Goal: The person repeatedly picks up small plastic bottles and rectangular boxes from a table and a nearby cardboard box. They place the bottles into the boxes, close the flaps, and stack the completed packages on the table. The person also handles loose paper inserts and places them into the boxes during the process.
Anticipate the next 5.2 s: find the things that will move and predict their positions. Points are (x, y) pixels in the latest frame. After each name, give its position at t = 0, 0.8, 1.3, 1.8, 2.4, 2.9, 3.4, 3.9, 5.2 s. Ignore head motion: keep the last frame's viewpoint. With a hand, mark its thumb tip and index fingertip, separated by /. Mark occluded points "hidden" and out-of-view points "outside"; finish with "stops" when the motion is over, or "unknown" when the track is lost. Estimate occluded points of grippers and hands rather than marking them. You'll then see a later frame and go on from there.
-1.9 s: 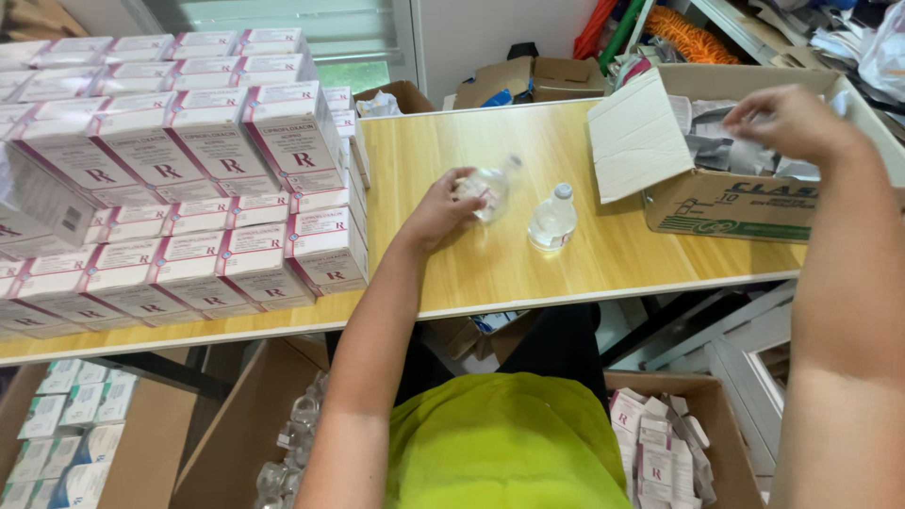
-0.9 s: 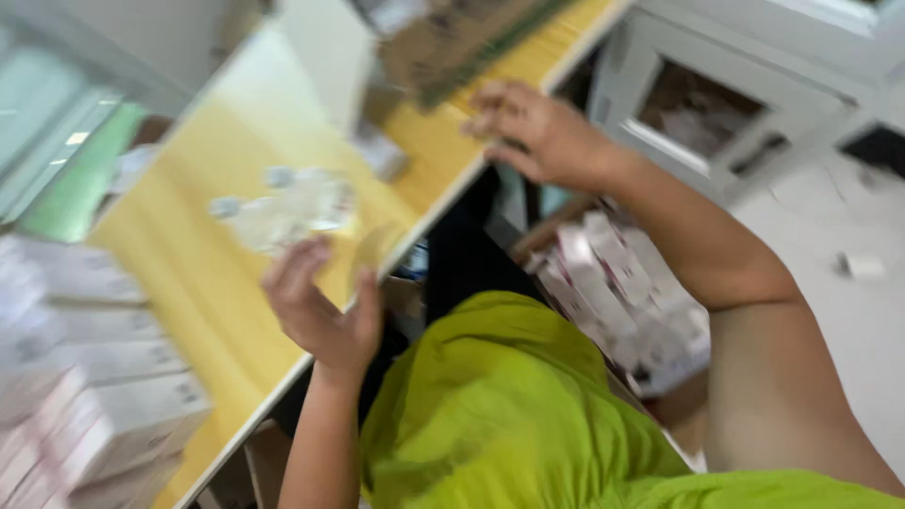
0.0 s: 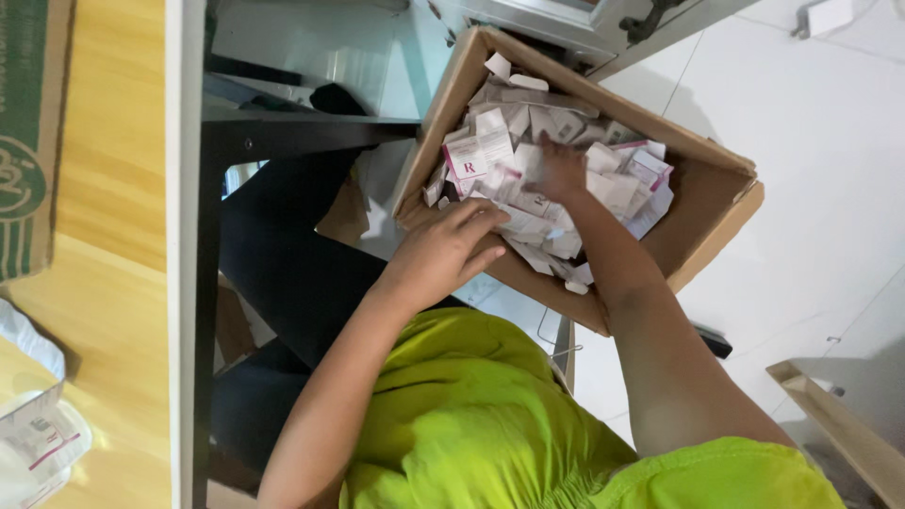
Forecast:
bunch of flat white and pink cartons: (523, 184) (528, 191) (528, 213) (580, 184) (551, 231) (595, 220) (561, 205) (552, 176) (462, 179)
left hand: (500, 252)/(501, 218) (489, 247)/(488, 208) (484, 240)/(481, 201) (479, 244)/(478, 205) (479, 243)/(477, 205) (464, 243)/(457, 202) (511, 178)/(492, 153) (464, 135)/(464, 117) (448, 225)/(447, 205)
right hand: (521, 190)/(549, 129) (513, 180)/(536, 162) (507, 199)/(536, 158) (581, 170)/(609, 116) (552, 243)/(561, 193) (616, 217)/(595, 191) (638, 237)/(610, 196) (682, 226)/(653, 174) (600, 197)/(578, 167)

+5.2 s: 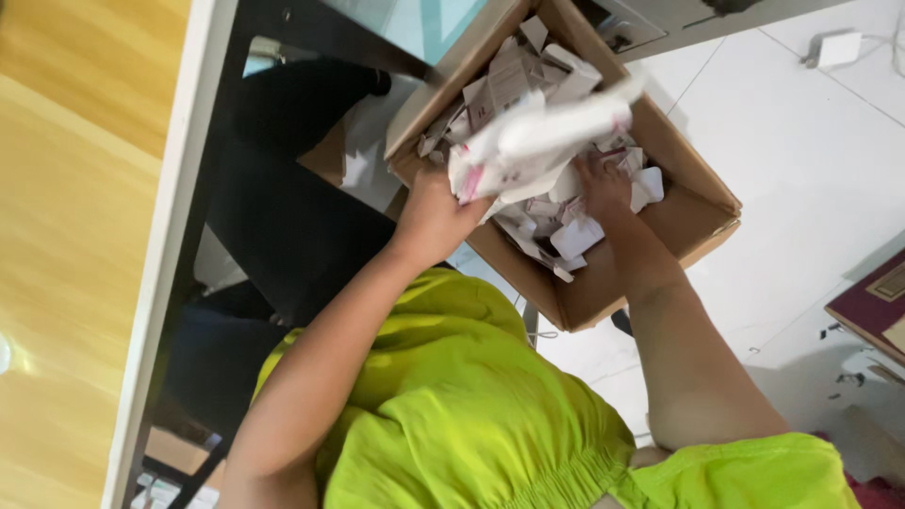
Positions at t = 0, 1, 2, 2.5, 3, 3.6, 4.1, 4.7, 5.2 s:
folded paper leaflet: (26, 138) (26, 138) (26, 138) (26, 138) (26, 138) (26, 138) (26, 138) outside outside
bunch of flat white and pink cartons: (537, 141) (608, 126) hidden hidden outside hidden hidden hidden hidden
left hand: (493, 189)/(493, 168) (549, 229)/(548, 187) unknown
right hand: (588, 196)/(573, 163) (641, 149)/(638, 113) unknown

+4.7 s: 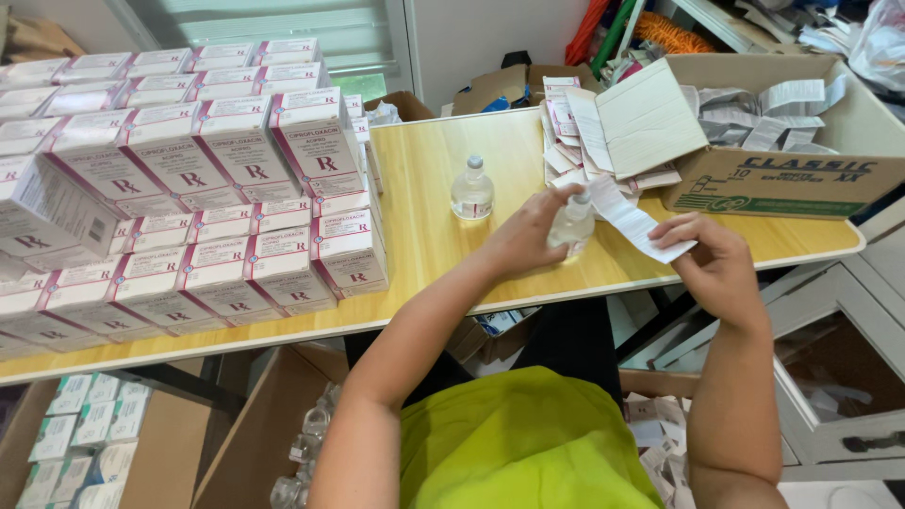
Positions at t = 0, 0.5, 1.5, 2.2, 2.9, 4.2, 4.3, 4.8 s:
small clear plastic bottle: (571, 223) (542, 213) (544, 202) (487, 178) (466, 186) stops
folded paper leaflet: (633, 222) (577, 221) (558, 224) (546, 201) stops
white and pink Rx carton: hidden hidden hidden (658, 195) (556, 286) (512, 201) stops
left hand: (569, 247)/(579, 185) (538, 234)/(556, 178) (550, 222)/(548, 164) (506, 193)/(501, 135) (503, 259)/(589, 257) (523, 236)/(484, 184) stops
right hand: (670, 249)/(664, 244) (596, 226)/(578, 215) (596, 226)/(583, 217) (645, 219)/(653, 220) (573, 359)/(577, 364) (527, 207)/(533, 191) (521, 210)/(524, 198) (517, 256)/(546, 163)

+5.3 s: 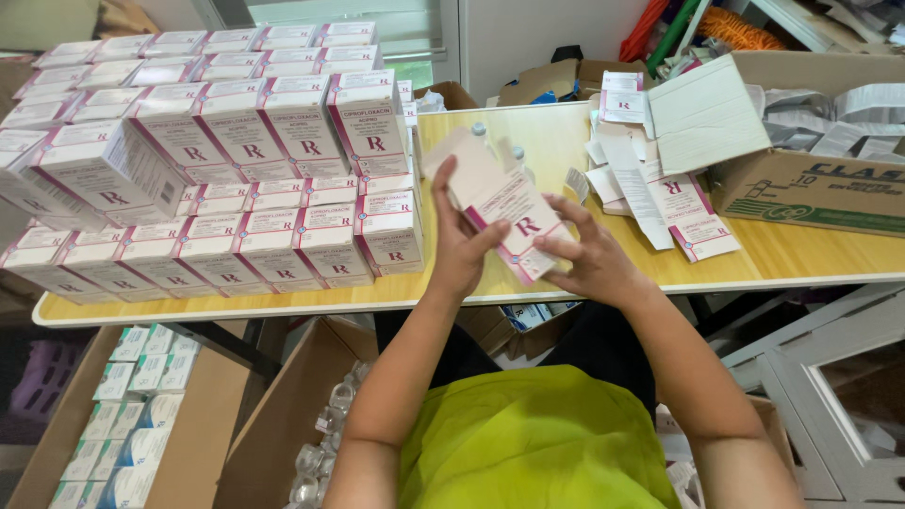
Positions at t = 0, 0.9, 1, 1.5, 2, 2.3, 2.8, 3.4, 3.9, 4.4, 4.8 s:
small clear plastic bottle: (518, 158) (518, 158) (518, 158) (518, 158) (503, 201) (519, 226) (514, 201) (535, 194) (563, 165) (525, 196) (524, 211)
folded paper leaflet: (577, 184) (549, 137) (525, 146) (515, 182) (490, 198) (502, 238) (512, 213) (527, 201) (536, 169) (499, 186) (501, 208)
white and pink Rx carton: (506, 215) (466, 208) (466, 208) (463, 211) (456, 209) (463, 195) (476, 174) (478, 177) (486, 177) (492, 189) (502, 200)
left hand: (507, 227)/(453, 160) (478, 232)/(442, 199) (479, 234)/(442, 200) (477, 236)/(439, 202) (472, 232)/(433, 198) (482, 224)/(456, 183) (499, 203)/(474, 154) (495, 195)/(459, 166) (496, 196)/(471, 163) (508, 210)/(481, 163) (513, 213)/(493, 167)
right hand: (539, 270)/(549, 231) (546, 170)/(556, 165) (555, 154)/(550, 137) (527, 179)/(512, 142) (522, 221)/(507, 181) (556, 239)/(518, 205) (510, 230)/(530, 161) (516, 209)/(543, 154) (545, 181)/(569, 133) (524, 192)/(523, 150) (520, 209)/(527, 155)

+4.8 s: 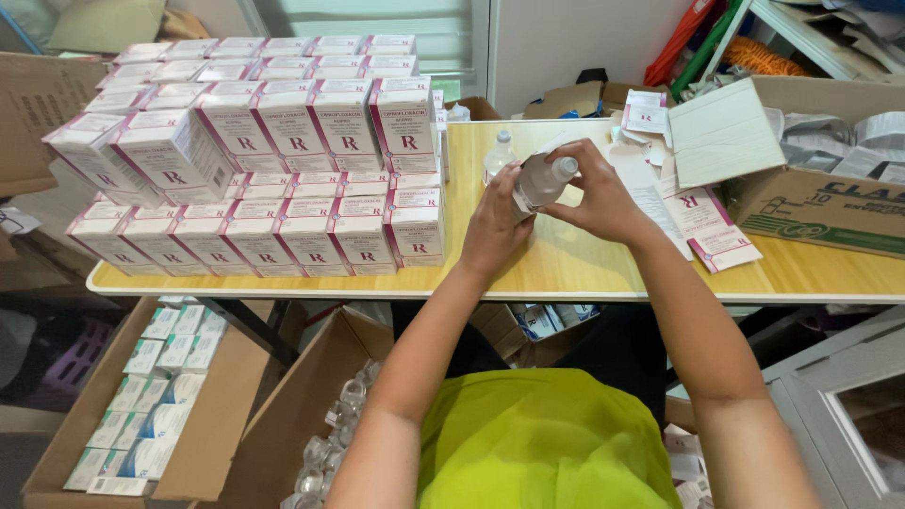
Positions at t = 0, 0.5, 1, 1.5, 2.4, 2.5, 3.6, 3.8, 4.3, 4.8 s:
small clear plastic bottle: (544, 180) (554, 193) hidden hidden hidden (540, 201) hidden hidden hidden hidden
white and pink Rx carton: (523, 202) (548, 193) (547, 201) (551, 205) (543, 210) (544, 209) (537, 208) (547, 208) (312, 125) (215, 143)
left hand: (533, 216)/(516, 170) (531, 225)/(537, 192) (536, 229)/(515, 198) (541, 235)/(513, 197) (537, 226)/(521, 183) (538, 228)/(521, 184) (534, 226)/(508, 188) (545, 230)/(521, 190) (292, 185)/(214, 152) (246, 193)/(183, 164)
right hand: (541, 211)/(550, 160) (540, 213)/(552, 187) (531, 213)/(537, 188) (531, 211)/(522, 198) (557, 172)/(580, 147) (557, 159)/(574, 143) (551, 219)/(549, 204) (553, 234)/(556, 200) (332, 149)/(338, 98) (236, 175)/(205, 120)

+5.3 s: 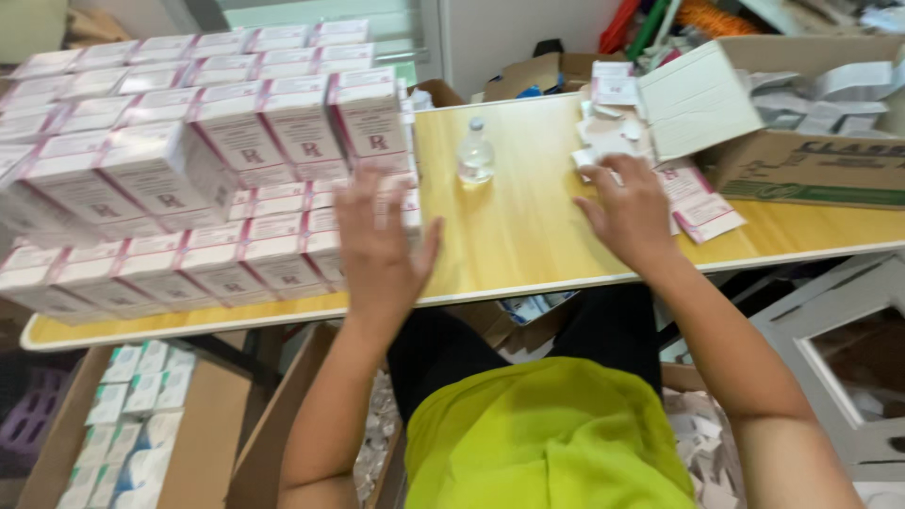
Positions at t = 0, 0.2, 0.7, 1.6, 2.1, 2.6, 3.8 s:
white and pink Rx carton: (696, 202) (686, 191) (563, 193) (553, 222) (542, 216) (563, 183) (649, 180)
left hand: (433, 223)/(402, 184) (560, 237)/(538, 189) (571, 233)/(552, 153) (518, 237)/(573, 198) (501, 226)/(571, 195) (578, 215)/(528, 137) (550, 182)/(509, 128)
right hand: (575, 209)/(579, 176) (638, 211)/(651, 201) (594, 250)/(599, 228) (569, 187)/(579, 173) (586, 190)/(587, 193) (573, 177)/(587, 163) (677, 169)/(698, 134)

